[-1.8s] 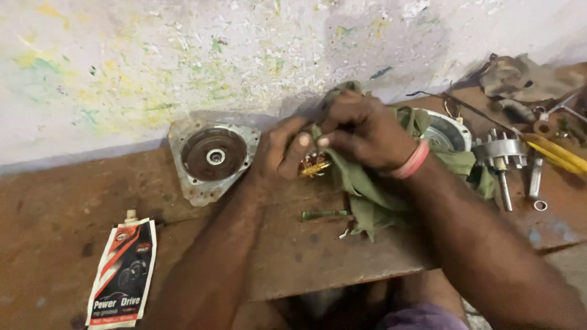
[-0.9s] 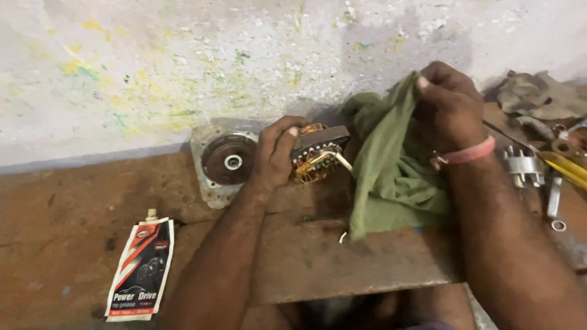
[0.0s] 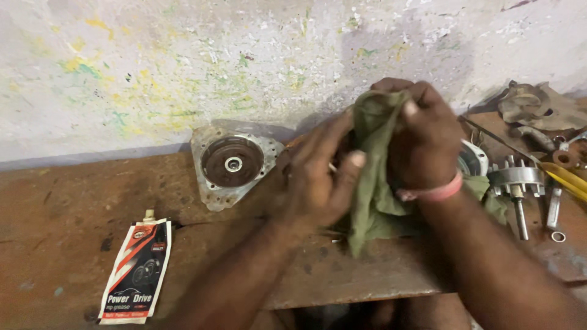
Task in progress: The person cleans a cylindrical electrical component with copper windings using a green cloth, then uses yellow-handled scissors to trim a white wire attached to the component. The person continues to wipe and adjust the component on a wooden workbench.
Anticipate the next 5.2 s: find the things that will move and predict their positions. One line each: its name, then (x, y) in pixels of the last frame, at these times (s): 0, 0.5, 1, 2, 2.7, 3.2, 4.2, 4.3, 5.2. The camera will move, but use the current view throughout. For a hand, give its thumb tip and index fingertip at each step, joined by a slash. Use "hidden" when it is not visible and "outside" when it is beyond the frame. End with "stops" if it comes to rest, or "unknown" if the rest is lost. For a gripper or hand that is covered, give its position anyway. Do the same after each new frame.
copper-wound motor stator with white wire: (293, 158) (293, 158) (293, 158) (293, 158) (315, 169) (341, 154) (324, 155) (316, 152) (307, 151)
green cloth: (376, 170) (361, 152) (391, 179) (337, 196) (414, 150) (404, 183) (388, 200) (433, 188) (430, 191)
left hand: (359, 152)/(349, 115) (377, 209)/(389, 133) (419, 207)/(388, 134) (317, 195)/(333, 185) (346, 135)/(311, 126) (307, 128)/(311, 136) (296, 135)/(305, 147) (292, 133)/(305, 146) (274, 128)/(293, 137)
right hand: (409, 106)/(391, 109) (393, 104)/(376, 130) (415, 138)/(401, 135) (342, 215)/(319, 180) (463, 72)/(460, 77) (411, 97)/(390, 106) (339, 135)/(333, 127) (339, 156)/(322, 150) (338, 154)/(323, 147)

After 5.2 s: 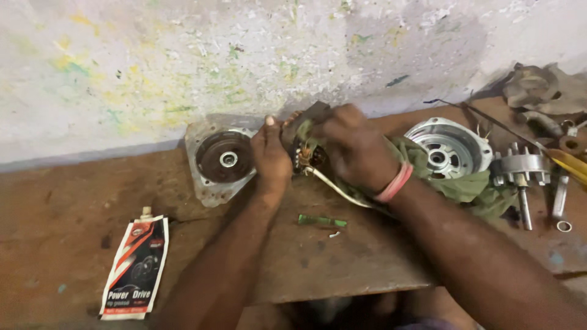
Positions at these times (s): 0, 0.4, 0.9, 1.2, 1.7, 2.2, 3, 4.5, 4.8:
copper-wound motor stator with white wire: (305, 140) (310, 138) (308, 138) (308, 137) (313, 138) (325, 148) (331, 144) (326, 142) (325, 140)
green cloth: (431, 179) (428, 181) (433, 180) (408, 172) (383, 169) (389, 184) (400, 182) (445, 194) (447, 193)
left hand: (273, 118)/(293, 127) (272, 117)/(291, 129) (269, 117)/(290, 124) (272, 116)/(294, 118) (262, 116)/(296, 117) (291, 115)/(303, 117) (338, 158)/(324, 131) (343, 167)/(336, 158) (342, 165)/(335, 155)
right hand: (336, 143)/(320, 136) (349, 134)/(336, 124) (344, 134)/(339, 132) (346, 110)/(339, 104) (369, 105)/(372, 104) (342, 123)/(352, 128) (395, 101)/(404, 98) (355, 155)/(357, 151) (365, 168)/(361, 161)

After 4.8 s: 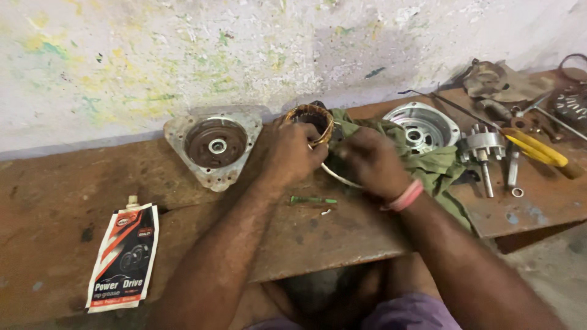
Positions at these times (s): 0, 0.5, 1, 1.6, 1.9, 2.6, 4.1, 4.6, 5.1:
green cloth: (422, 163) (416, 164) (362, 161) (426, 166) (367, 149) (383, 135) (412, 162) (370, 139) (397, 159)
left hand: (326, 146)/(319, 138) (325, 148)/(318, 141) (326, 148)/(317, 140) (324, 141)/(318, 133) (298, 115)/(293, 101) (291, 123)/(286, 105) (287, 129)/(274, 126) (289, 123)/(270, 123) (292, 126)/(274, 118)
right hand: (348, 148)/(345, 141) (345, 138)/(341, 133) (325, 106)/(323, 103) (365, 142)/(358, 133) (382, 127)/(384, 116) (431, 117)/(442, 103) (333, 171)/(335, 144) (394, 127)/(401, 111) (346, 159)/(342, 153)

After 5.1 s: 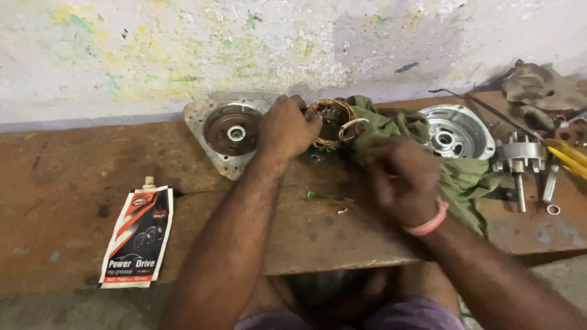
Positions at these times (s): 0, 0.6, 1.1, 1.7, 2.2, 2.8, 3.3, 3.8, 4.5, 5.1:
green cloth: (431, 165) (413, 162) (413, 164) (410, 156) (410, 157) (413, 158) (412, 159) (417, 160) (377, 141) (383, 142)
right hand: (374, 159)/(371, 153) (324, 188)/(319, 165) (330, 191)/(310, 162) (342, 187)/(322, 161) (347, 190)/(326, 165) (319, 188)/(311, 164) (327, 186)/(312, 162) (342, 184)/(321, 160) (393, 143)/(373, 129) (389, 104)/(384, 96)

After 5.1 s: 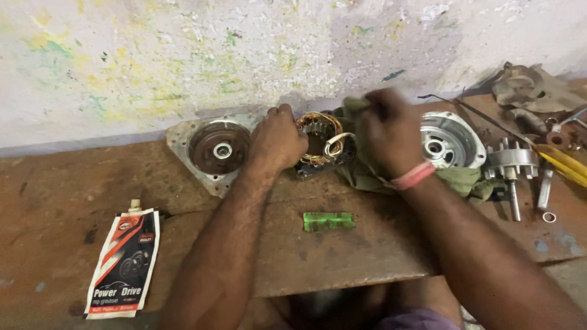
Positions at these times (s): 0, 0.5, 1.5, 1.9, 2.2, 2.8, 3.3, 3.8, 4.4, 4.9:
copper-wound motor stator with white wire: (320, 141) (320, 140) (319, 140) (324, 139) (305, 128) (305, 128) (305, 128) (320, 163) (330, 142) (315, 134)
green cloth: (367, 151) (381, 178) (381, 176) (392, 147) (389, 166) (383, 161) (396, 165) (388, 165) (492, 69) (379, 129)
left hand: (300, 137)/(283, 115) (301, 138)/(282, 114) (300, 136)/(283, 118) (319, 110)/(297, 92) (373, 155)/(353, 84) (336, 129)/(337, 112) (361, 166)/(336, 91) (316, 195)/(315, 143) (345, 177)/(319, 108) (387, 186)/(339, 90)
right hand: (369, 113)/(365, 106) (366, 153)/(349, 150) (362, 144)/(345, 136) (413, 89)/(410, 88) (375, 122)/(367, 118) (389, 157)/(375, 118) (398, 116)/(399, 111) (397, 121)/(391, 123) (585, 43)/(580, 44) (411, 122)/(408, 109)

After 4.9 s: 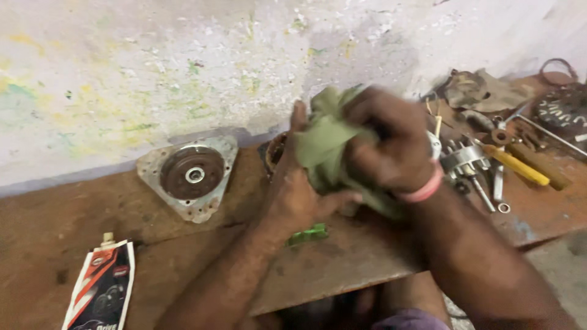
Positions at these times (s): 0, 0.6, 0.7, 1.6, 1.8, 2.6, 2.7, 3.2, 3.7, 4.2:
copper-wound motor stator with white wire: (276, 156) (276, 156) (276, 156) (295, 161) (302, 162) stops
green cloth: (335, 147) (263, 140) (231, 146) (211, 198) (204, 196) (232, 169) (231, 169) (227, 165) stops
left hand: (350, 199)/(294, 113) (245, 135)/(232, 106) (204, 130)/(192, 105) (158, 168)/(166, 149) (136, 170)/(134, 150) (269, 172)/(265, 134) (279, 177)/(274, 136) (276, 183)/(269, 140) (287, 185)/(273, 141) (283, 191)/(274, 145)
right hand: (362, 139)/(357, 127) (381, 136)/(341, 127) (371, 137)/(338, 134) (312, 188)/(292, 163) (327, 184)/(307, 169) (306, 151)/(311, 126) (296, 161)/(302, 127) (306, 204)/(290, 137) stops

